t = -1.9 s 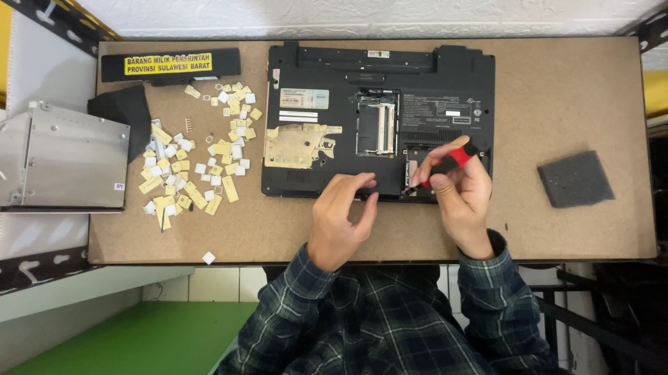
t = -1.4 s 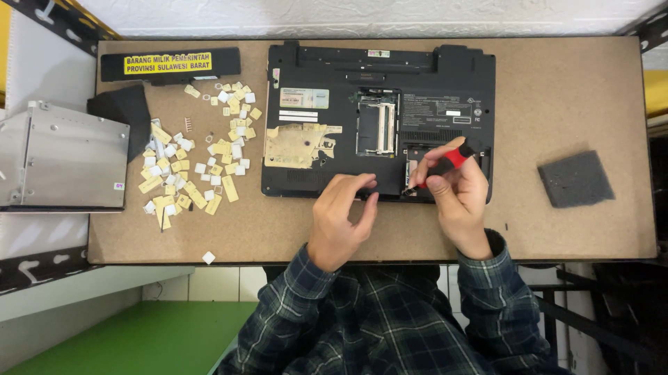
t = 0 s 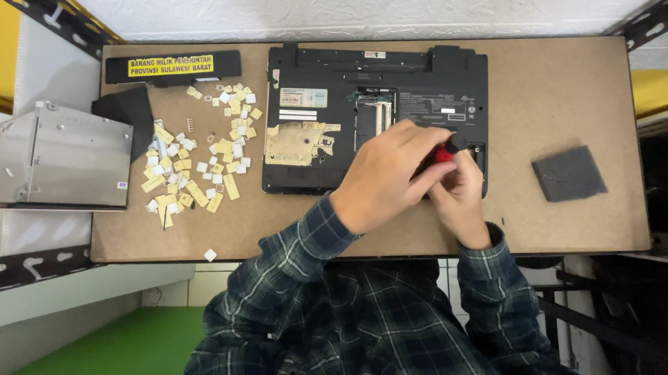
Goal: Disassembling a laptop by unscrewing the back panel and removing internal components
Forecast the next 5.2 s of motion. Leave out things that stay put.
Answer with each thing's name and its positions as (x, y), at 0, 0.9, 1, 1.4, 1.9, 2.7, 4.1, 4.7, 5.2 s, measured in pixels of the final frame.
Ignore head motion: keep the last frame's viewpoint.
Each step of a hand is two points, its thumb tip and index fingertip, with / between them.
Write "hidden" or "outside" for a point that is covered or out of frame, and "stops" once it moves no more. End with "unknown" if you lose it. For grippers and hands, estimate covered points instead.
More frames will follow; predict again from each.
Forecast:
red and black screwdriver: (444, 154) (424, 170) (422, 166) (424, 172) (426, 168) (420, 169) (426, 161) (419, 173) (422, 170)
left hand: (446, 165)/(448, 141) (431, 182)/(439, 155) (425, 179)/(440, 147) (435, 183)/(446, 149) (432, 174)/(443, 143) (448, 186)/(440, 152) (427, 171)/(443, 144) (441, 188)/(438, 144) (441, 192)/(443, 139)
right hand: (427, 168)/(430, 163) (414, 178)/(406, 166) (416, 178)/(401, 169) (419, 180)/(406, 168) (414, 178)/(410, 172) (411, 176)/(416, 181) (420, 174)/(409, 169) (413, 182)/(403, 181) (409, 184)/(409, 184)

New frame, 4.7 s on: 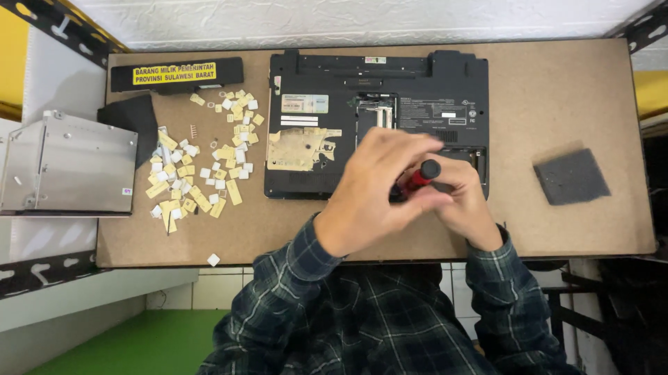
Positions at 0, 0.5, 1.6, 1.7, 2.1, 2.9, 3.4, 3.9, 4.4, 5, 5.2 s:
left hand: (441, 194)/(437, 150) (441, 198)/(442, 146) (441, 191)/(430, 142) (433, 185)/(425, 143) (441, 195)/(431, 147) (422, 187)/(431, 142) (429, 188)/(434, 140) (429, 184)/(433, 139) (431, 190)/(431, 139) (432, 190)/(430, 142) (422, 190)/(430, 139)
right hand: (413, 188)/(403, 187) (409, 189)/(409, 189) (407, 180)/(402, 188) (404, 182)/(399, 186) (405, 187)/(403, 190) (414, 187)/(396, 165) (408, 186)/(398, 167) (408, 189)/(398, 168) (406, 187)/(393, 178) (414, 190)/(397, 172) (414, 188)/(391, 166)

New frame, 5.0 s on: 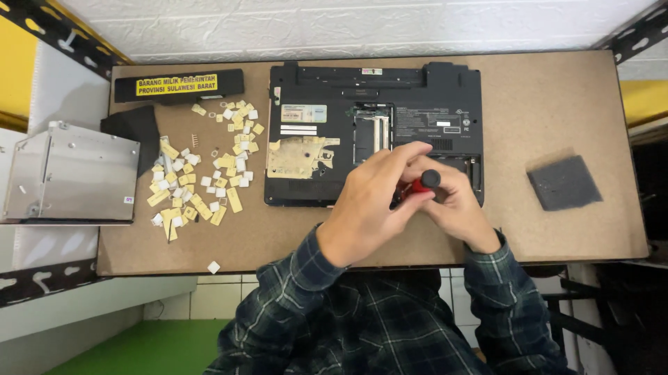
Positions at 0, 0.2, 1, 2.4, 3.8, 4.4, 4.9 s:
red and black screwdriver: (420, 185) (418, 186) (424, 181) (424, 186) (567, 181) (576, 157) (497, 95)
left hand: (430, 196)/(427, 151) (420, 196)/(427, 148) (427, 190)/(431, 153) (437, 202)/(435, 153) (206, 151)/(206, 146) (212, 141)/(219, 140) (273, 113)/(278, 122)
right hand: (412, 196)/(396, 179) (412, 195)/(390, 174) (408, 191)/(403, 180) (406, 203)/(406, 190) (574, 178)/(578, 170) (535, 148)/(533, 146) (482, 100)/(479, 102)

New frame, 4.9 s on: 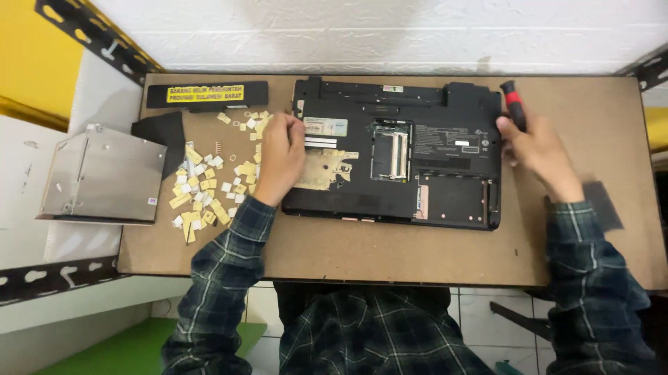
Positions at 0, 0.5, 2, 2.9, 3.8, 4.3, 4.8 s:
red and black screwdriver: (517, 115) (527, 109) (537, 110) (514, 123) (501, 227) (579, 231) (532, 215)
left hand: (296, 123)/(300, 133) (298, 122)/(305, 128) (266, 119)/(273, 121) (308, 129)/(311, 129) (425, 220)/(429, 214) (467, 214)/(468, 215) (494, 215)/(487, 224)
right hand: (501, 120)/(498, 120) (494, 114)/(505, 105) (503, 120)/(520, 81) (496, 128)/(503, 109) (427, 220)/(424, 224) (532, 207)/(525, 197) (504, 223)/(508, 217)

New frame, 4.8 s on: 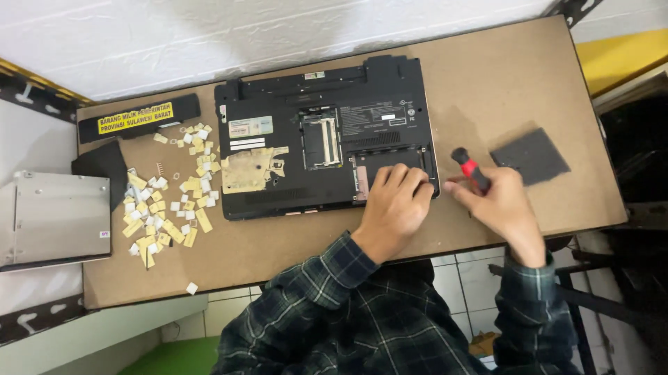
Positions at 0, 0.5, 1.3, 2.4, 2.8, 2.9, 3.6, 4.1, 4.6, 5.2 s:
red and black screwdriver: (477, 177) (471, 167) (472, 169) (485, 165) (524, 151) (512, 154) (497, 157) (516, 156) (513, 158) (507, 159)
left hand: (427, 185)/(424, 196) (439, 184)/(432, 197) (446, 196)/(443, 197) (426, 199)/(433, 190) (420, 205)/(433, 190) (420, 206)/(433, 189) (413, 208)/(432, 188) (421, 186)/(429, 199) (426, 192)/(432, 201) (429, 199)/(434, 193)
right hand: (451, 190)/(455, 184) (440, 188)/(444, 179) (441, 188)/(444, 179) (455, 179)/(455, 165) (507, 158)/(495, 146) (496, 160)/(489, 148) (478, 163)/(473, 153) (498, 161)/(492, 155) (497, 162)/(489, 156) (487, 165)/(481, 155)

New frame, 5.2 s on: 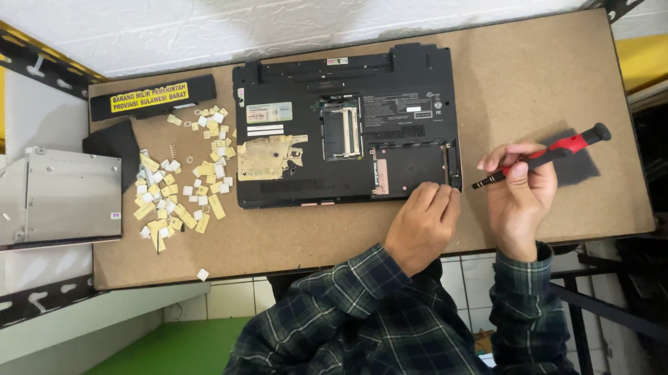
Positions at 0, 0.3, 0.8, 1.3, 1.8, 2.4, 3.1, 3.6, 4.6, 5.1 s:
red and black screwdriver: (539, 159) (534, 159) (528, 158) (518, 161) (514, 163) (517, 161) (514, 166) (521, 156) (499, 166) (497, 166)
left hand: (451, 197)/(456, 191) (448, 198)/(456, 189) (440, 206)/(451, 194) (441, 207)/(451, 194) (439, 206)/(450, 194) (441, 204)/(451, 193) (453, 198)/(458, 183) (540, 175)/(529, 141) (524, 181)/(515, 133) (499, 175)/(511, 155)
right hand: (517, 165)/(511, 154) (513, 164)/(506, 153) (506, 165)/(500, 153) (496, 166)/(489, 154) (493, 167)/(485, 156) (492, 170)/(491, 164) (482, 171)/(478, 169) (487, 171)/(483, 176) (481, 172)/(490, 196) (486, 178)/(487, 189)

